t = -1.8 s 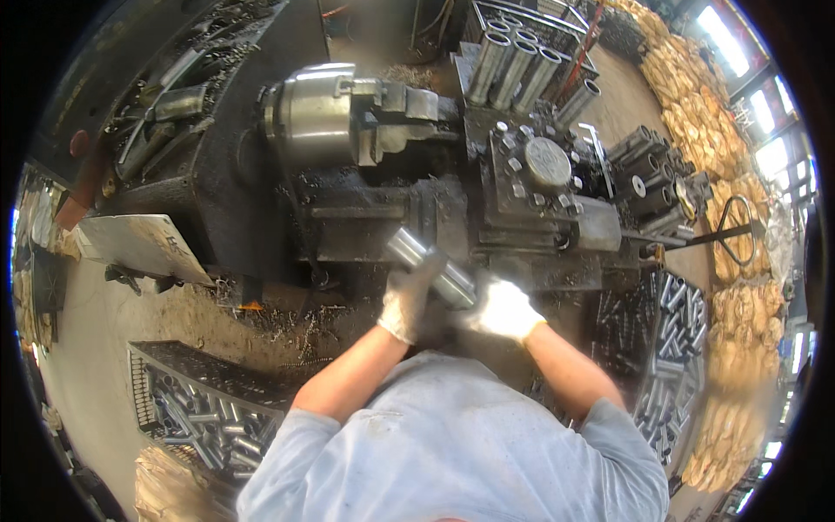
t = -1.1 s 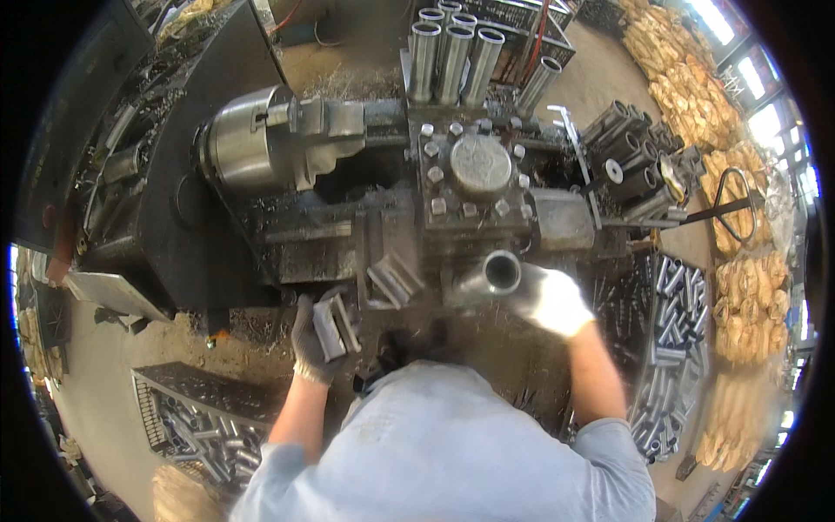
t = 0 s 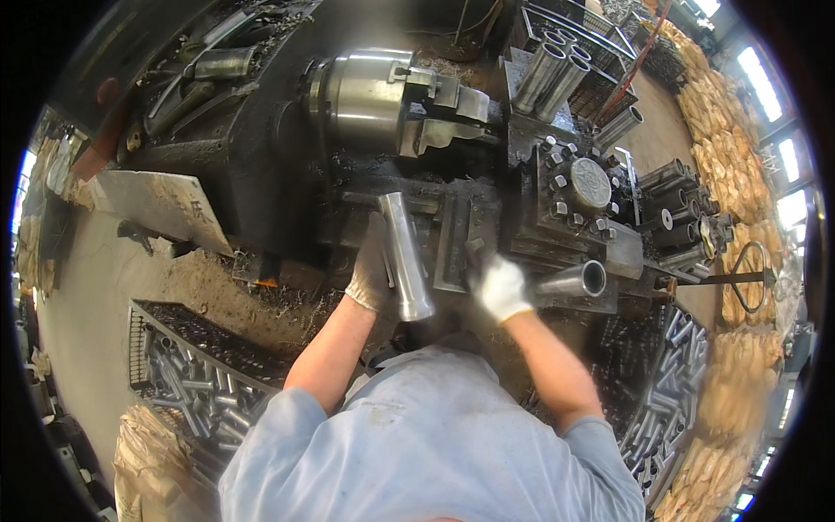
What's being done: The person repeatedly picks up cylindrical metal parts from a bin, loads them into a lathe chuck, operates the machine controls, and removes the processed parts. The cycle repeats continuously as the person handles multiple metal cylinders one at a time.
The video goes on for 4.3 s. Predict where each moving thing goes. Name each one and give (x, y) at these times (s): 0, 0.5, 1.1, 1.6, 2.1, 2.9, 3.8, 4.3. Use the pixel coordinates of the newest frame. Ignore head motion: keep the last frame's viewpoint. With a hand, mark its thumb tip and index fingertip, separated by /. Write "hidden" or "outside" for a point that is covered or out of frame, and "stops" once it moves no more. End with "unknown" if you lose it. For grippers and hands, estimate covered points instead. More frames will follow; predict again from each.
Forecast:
flared steel tube: (571, 281) (571, 281) (571, 281) (571, 281) (571, 281) (571, 281) outside outside
flared steel tube: (406, 257) (495, 136) (485, 126) (483, 123) (491, 121) (491, 121) hidden hidden
steel half sleeve: (389, 264) (488, 166) hidden hidden hidden hidden hidden hidden
steel half sleeve: (478, 257) (534, 141) hidden hidden hidden hidden hidden hidden
left hand: (367, 212)/(408, 224) (427, 133)/(415, 67) (379, 244)/(370, 228) (237, 298)/(251, 305) (237, 283)/(233, 294) (406, 342)/(401, 326) outside outside
right hand: (466, 273)/(475, 249) (507, 195)/(520, 130) (501, 152)/(498, 128) (490, 142)/(483, 113) (647, 218)/(651, 204) (580, 306)/(588, 276) outside outside

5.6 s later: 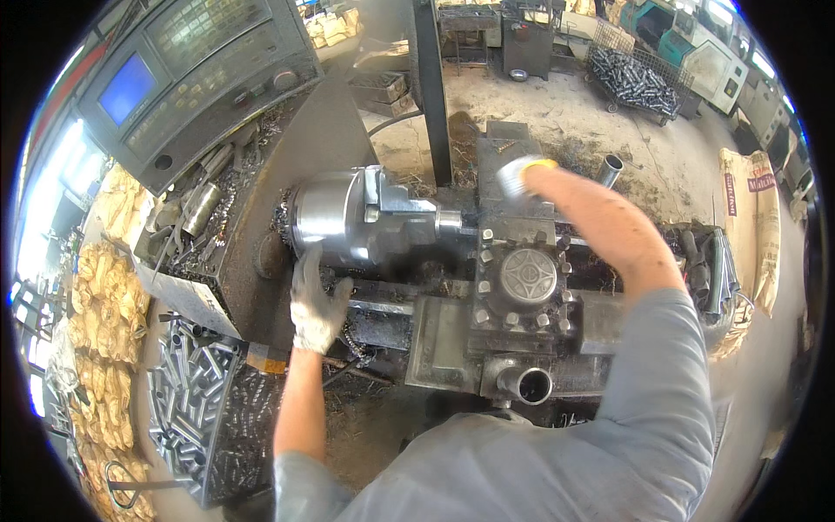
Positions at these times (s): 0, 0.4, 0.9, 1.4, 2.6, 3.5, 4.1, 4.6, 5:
flared steel tube: (524, 382) (524, 382) (524, 382) (524, 382) (388, 378) (470, 197) (454, 218) (445, 222) (445, 222)
flared steel tube: (444, 221) (446, 217) (482, 196) (418, 356) hidden hidden hidden hidden hidden
steel half sleeve: hidden hidden (505, 188) (431, 366) (446, 358) (478, 192) hidden hidden hidden
steel half sleeve: hidden hidden hidden (415, 370) (382, 379) (480, 208) hidden hidden hidden
left hand: (342, 284)/(317, 248) (354, 222)/(336, 176) (365, 223)/(337, 176) (422, 339)/(432, 334) (393, 351)/(412, 352) (410, 330)/(405, 306) (263, 379)/(273, 378) (239, 343)/(216, 332) (262, 130)/(240, 92)
right hand: (514, 203)/(518, 200) (471, 245)/(472, 233) (526, 214)/(533, 192) (420, 393)/(425, 393) (438, 382)/(450, 350) (515, 199)/(505, 171) (476, 241)/(477, 224) (524, 283)/(509, 265) (460, 389)/(453, 368)

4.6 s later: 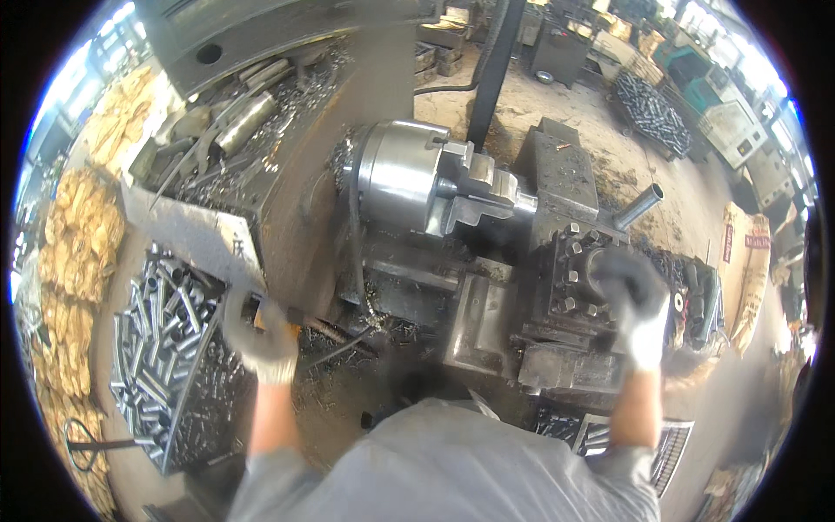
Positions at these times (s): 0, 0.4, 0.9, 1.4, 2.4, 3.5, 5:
flared steel tube: hidden hidden hidden hidden hidden (152, 467) outside
left hand: (263, 301)/(234, 284) (343, 52)/(331, 3) (348, 466)/(344, 464) outside (270, 515)/(275, 512) outside unknown
right hand: (612, 280)/(604, 261) (514, 373)/(510, 352) (408, 417)/(397, 405) outside (174, 452)/(167, 437) (162, 465)/(157, 459) outside

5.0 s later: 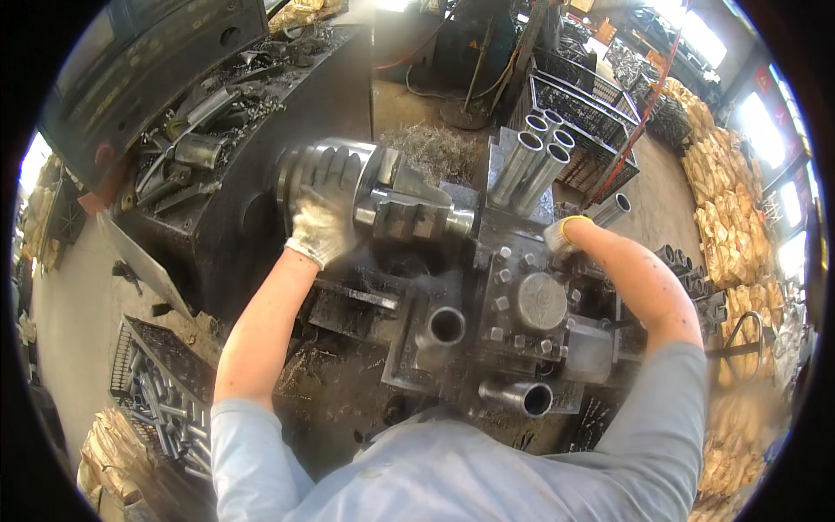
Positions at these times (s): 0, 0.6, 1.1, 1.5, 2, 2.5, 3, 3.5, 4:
flared steel tube: (451, 219) (457, 213) (511, 205) (341, 360) (420, 381) (542, 425) (514, 395) stops
flared steel tube: (517, 395) (517, 395) (517, 395) (517, 395) (517, 395) (515, 389) (321, 400) (315, 364) (485, 202)
steel half sleeve: hidden hidden (517, 217) (356, 368) (378, 372) (356, 379) (328, 387) (321, 361) hidden
steel half sleeve: hidden hidden (523, 198) (386, 338) (408, 342) (413, 363) (413, 363) (373, 354) (497, 198)
left hand: (358, 211)/(347, 156) (368, 186)/(376, 128) (367, 176)/(373, 128) (365, 375)/(374, 333) (367, 344)/(386, 345) (502, 396)/(509, 359) (289, 360)/(330, 347) (291, 321)/(339, 321) (283, 336)/(286, 328)
right hand: (501, 238)/(506, 234) (471, 239)/(464, 234) (546, 221)/(552, 204) (394, 408)/(406, 348) (413, 422)/(432, 410) (519, 439)/(530, 405) (490, 431)/(502, 414) (378, 373)/(393, 356) (527, 223)/(515, 185)

